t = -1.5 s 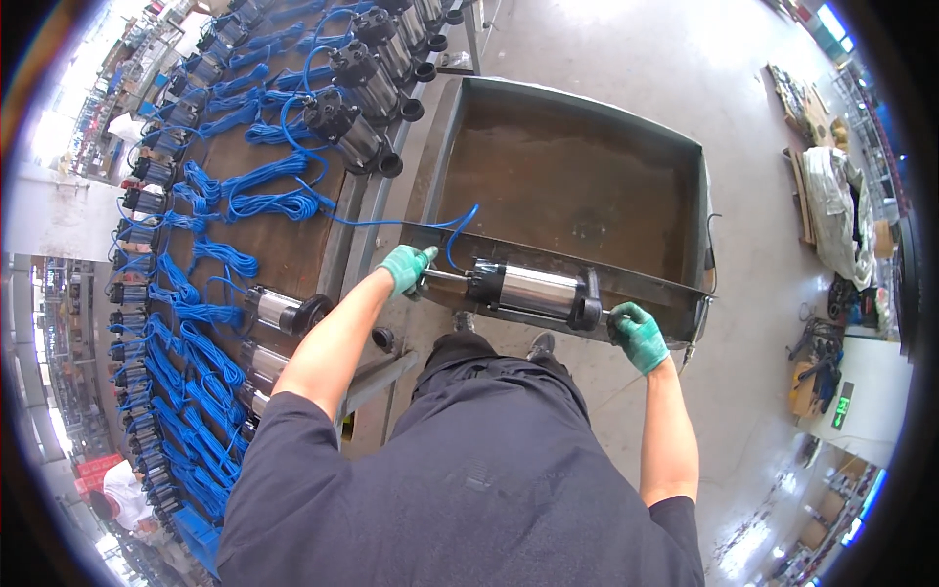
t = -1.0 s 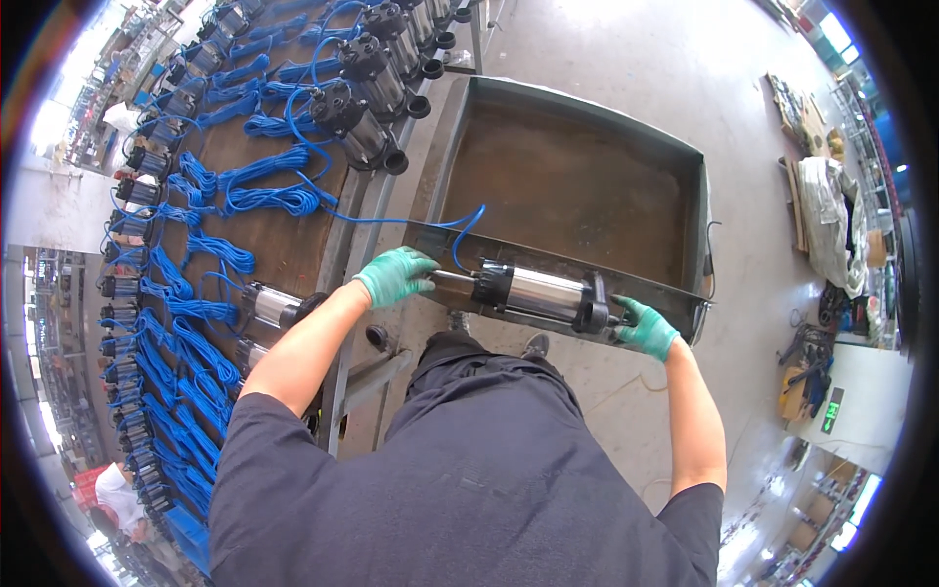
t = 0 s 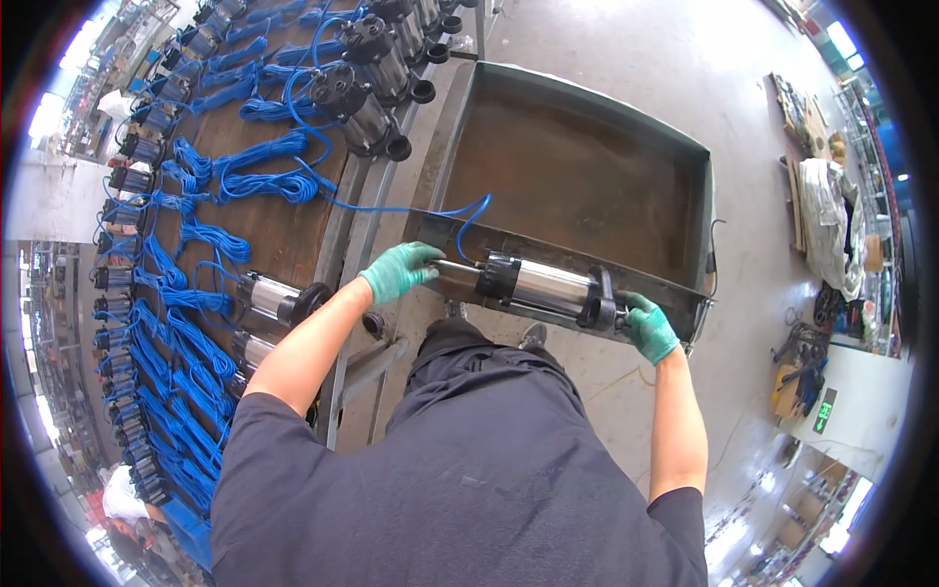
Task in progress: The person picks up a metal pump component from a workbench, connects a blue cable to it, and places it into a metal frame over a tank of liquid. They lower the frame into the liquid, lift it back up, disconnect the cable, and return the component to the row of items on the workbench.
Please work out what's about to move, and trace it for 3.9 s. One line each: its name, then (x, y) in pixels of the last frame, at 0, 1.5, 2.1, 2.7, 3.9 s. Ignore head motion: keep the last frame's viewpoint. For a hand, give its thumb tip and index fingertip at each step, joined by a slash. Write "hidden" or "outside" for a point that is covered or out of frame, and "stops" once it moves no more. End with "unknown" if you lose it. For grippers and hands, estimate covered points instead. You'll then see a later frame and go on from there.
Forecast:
steel pump with black ends: (547, 291) (547, 291) (547, 291) (588, 294) (559, 288)
metal T-handle tube fitting: (453, 266) (410, 214) stops
metal T-handle tube fitting: (625, 314) (663, 318) (696, 323) stops
left hand: (442, 275)/(443, 249) (405, 205)/(398, 210) (469, 215)/(466, 221) (450, 197)/(474, 235) (378, 187)/(408, 197)
right hand: (626, 311)/(618, 297) (669, 329)/(671, 320) (690, 339)/(693, 332) (624, 302)/(625, 295) (613, 304)/(617, 287)

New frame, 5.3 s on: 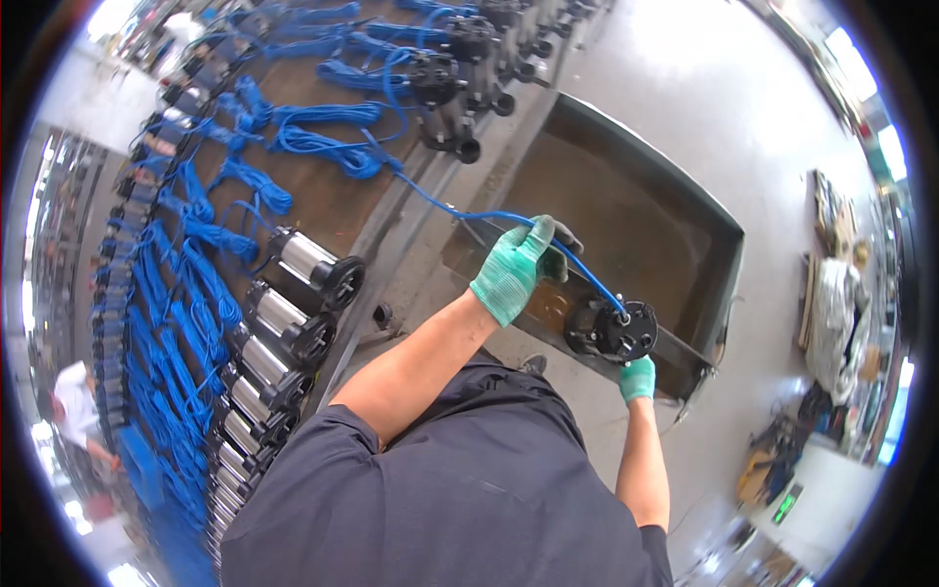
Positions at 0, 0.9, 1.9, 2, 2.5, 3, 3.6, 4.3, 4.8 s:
steel pump with black ends: (612, 327) (323, 212) (337, 215) stops
steel pump with black ends: (443, 106) (443, 106) (443, 106) (443, 106) (443, 106) (450, 104) (596, 316) (575, 317) (571, 325)
coiled blue cable: (329, 150) (329, 150) (305, 145) (293, 149) (257, 162) stops
coiled blue cable: (327, 113) (327, 113) (327, 113) (327, 113) (327, 113) (327, 113) (324, 123) (344, 127) (345, 131)
left hand: (548, 218)/(568, 236) (272, 151)/(269, 148) (354, 158)/(368, 152) (329, 152)/(343, 146) (357, 136)/(355, 133) (444, 56)/(455, 81) (614, 233)/(618, 250) (499, 253)/(486, 270) (338, 145)/(340, 121)
right hand: (624, 353)/(628, 343) (363, 207)/(379, 214) (600, 337)/(594, 335) (613, 347)/(605, 346) (598, 320)/(590, 319) (597, 368)/(588, 364) (589, 363)/(594, 326) (623, 331)/(623, 322) (628, 335)/(627, 327)

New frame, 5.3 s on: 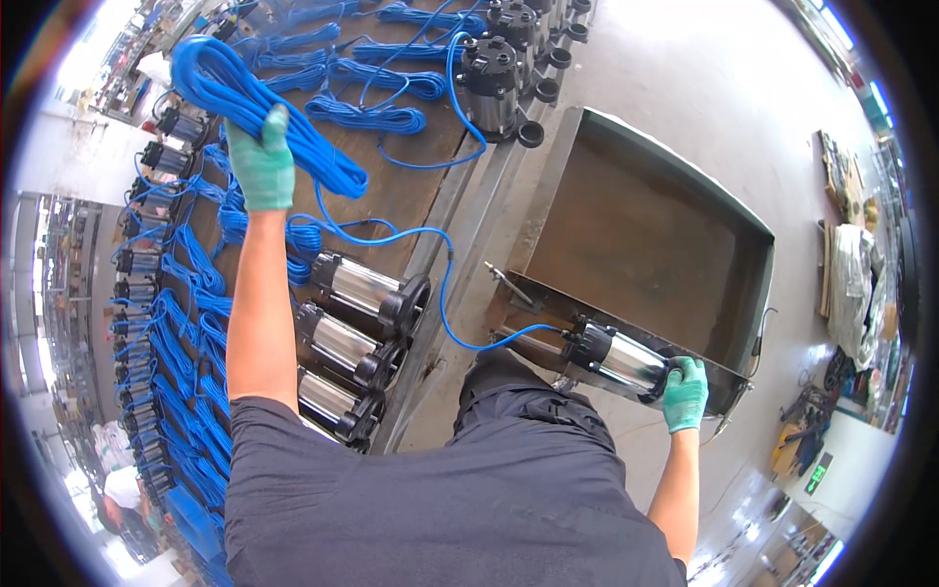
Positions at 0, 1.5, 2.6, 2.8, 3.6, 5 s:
steel pump with black ends: (622, 362) (585, 336) (586, 335) (586, 335) (588, 336) hidden
coiled blue cable: (268, 117) (370, 209) stops
metal T-handle tube fitting: hidden (723, 395) (663, 384) (661, 380) stops
left hand: (281, 102)/(262, 93) (567, 348)/(540, 315) (568, 352)/(542, 320) stops
right hand: (677, 372)/(675, 362) (716, 404)/(715, 407) (674, 383)/(665, 382) (673, 377)/(663, 380) (674, 367)/(658, 379) (675, 362)/(656, 370)

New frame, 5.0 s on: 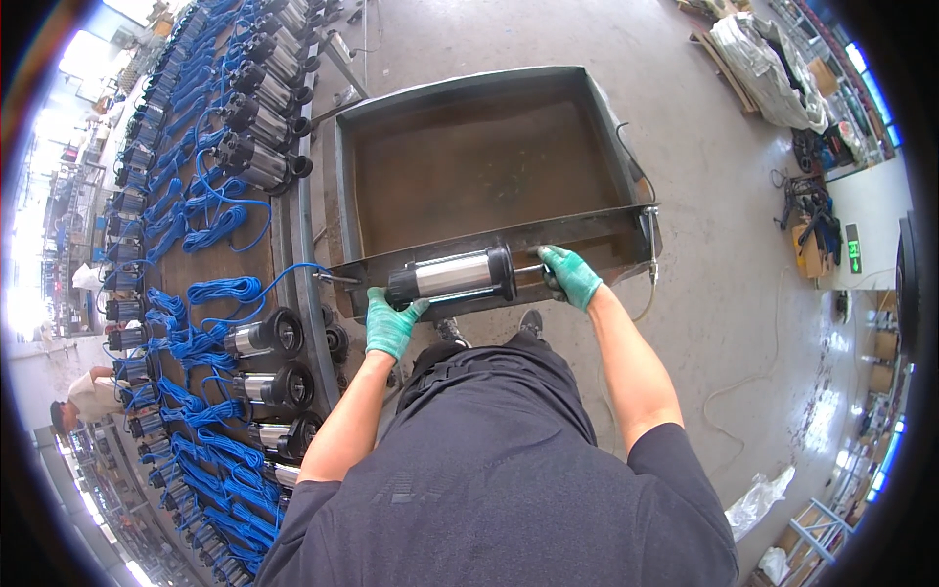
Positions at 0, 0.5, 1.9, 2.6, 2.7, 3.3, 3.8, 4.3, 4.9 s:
air gun with hose: (653, 242) (653, 242) (653, 242) (653, 242) (653, 242) (628, 258) (574, 282) (572, 282) (657, 251)
right hand: (540, 246)/(531, 266) (531, 255)/(544, 261) (542, 253)/(544, 265) (632, 247)/(651, 238) (647, 264)/(671, 261) (601, 227)/(601, 227) (565, 253)/(557, 258) (563, 250)/(555, 259) (655, 230)/(660, 226)

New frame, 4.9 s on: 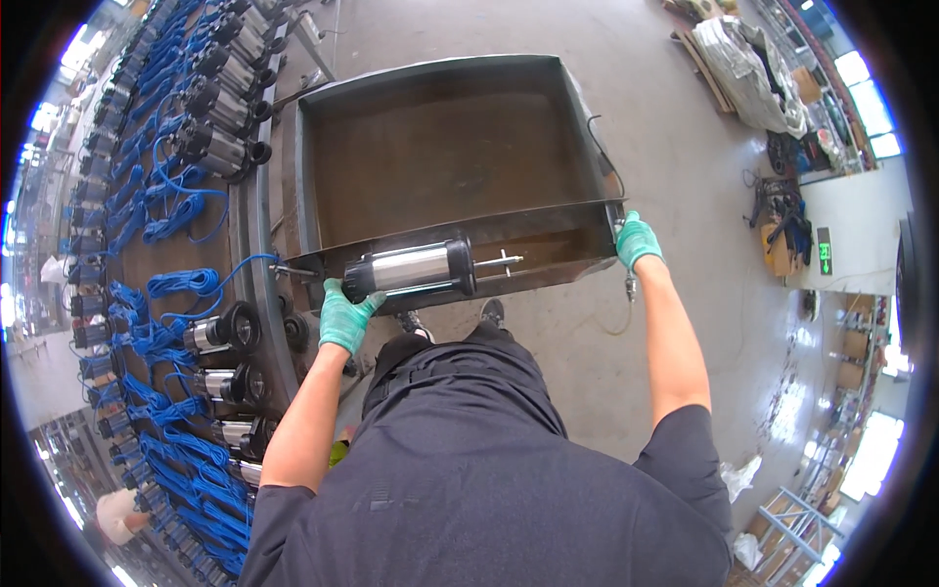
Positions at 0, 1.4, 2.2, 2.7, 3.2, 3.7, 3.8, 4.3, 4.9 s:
steel pump with black ends: (409, 270) (443, 269) (446, 267) (445, 267) (447, 268) (447, 268) (443, 268) (434, 264) (426, 267)
metal T-handle tube fitting: (293, 270) (309, 290) (347, 287) (347, 285) (352, 286) (355, 283) (352, 284) (347, 283) (343, 285)
left hand: (384, 295)/(346, 279) (308, 296)/(309, 289) (323, 279)/(336, 283) (341, 291)/(343, 274) (342, 300)/(341, 284) (343, 293)/(336, 283) (343, 293)/(332, 285) (338, 294)/(334, 277) (338, 294)/(321, 290)
right hand: (623, 225)/(629, 221) (455, 228)/(455, 222) (456, 228)/(457, 225) (457, 228)/(458, 224) (457, 230)/(458, 225) (457, 234)/(457, 229) (456, 233)/(457, 230) (451, 232)/(454, 228) (443, 235)/(450, 233)

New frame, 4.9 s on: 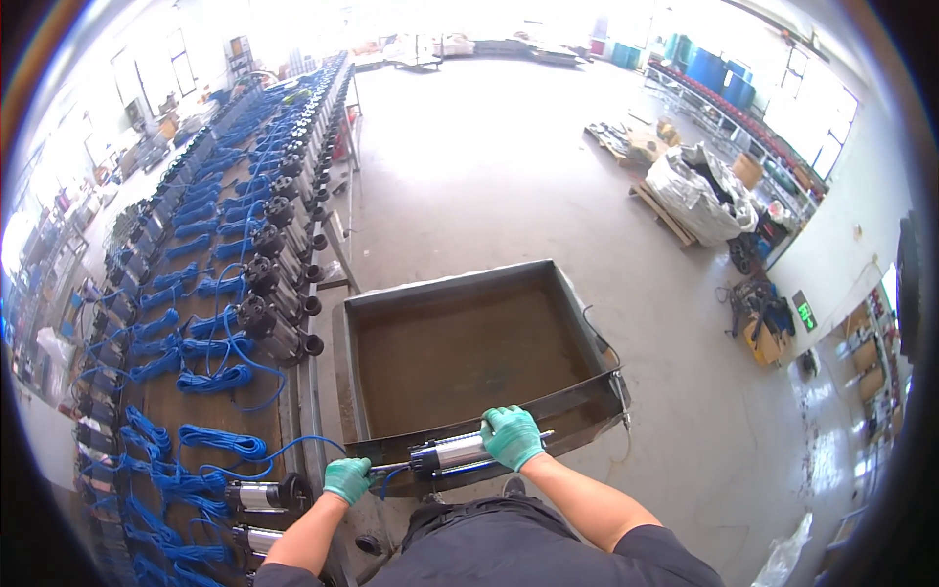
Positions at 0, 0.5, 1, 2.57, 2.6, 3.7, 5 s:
steel pump with black ends: (462, 451) (457, 451) (458, 450) (452, 451) (452, 451) (478, 455) (484, 460)
metal T-handle tube fitting: (386, 468) (385, 466) (383, 465) (366, 466) (368, 464) (386, 470) (386, 470)
air gun with hose: (622, 396) (622, 396) (622, 396) (619, 384) (621, 388) (354, 501) (356, 494)
left hand: (383, 475)/(366, 471) (381, 468)/(375, 460) (370, 451)/(375, 471) (356, 478)/(341, 459) (354, 478)/(339, 462) (338, 471)/(347, 474) (359, 466)/(368, 470)
right hand: (485, 422)/(490, 421) (485, 421)/(487, 419) (482, 422)/(486, 419) (608, 399)/(619, 395) (626, 400)/(639, 398) (486, 434)/(486, 424) (488, 427)/(488, 421)

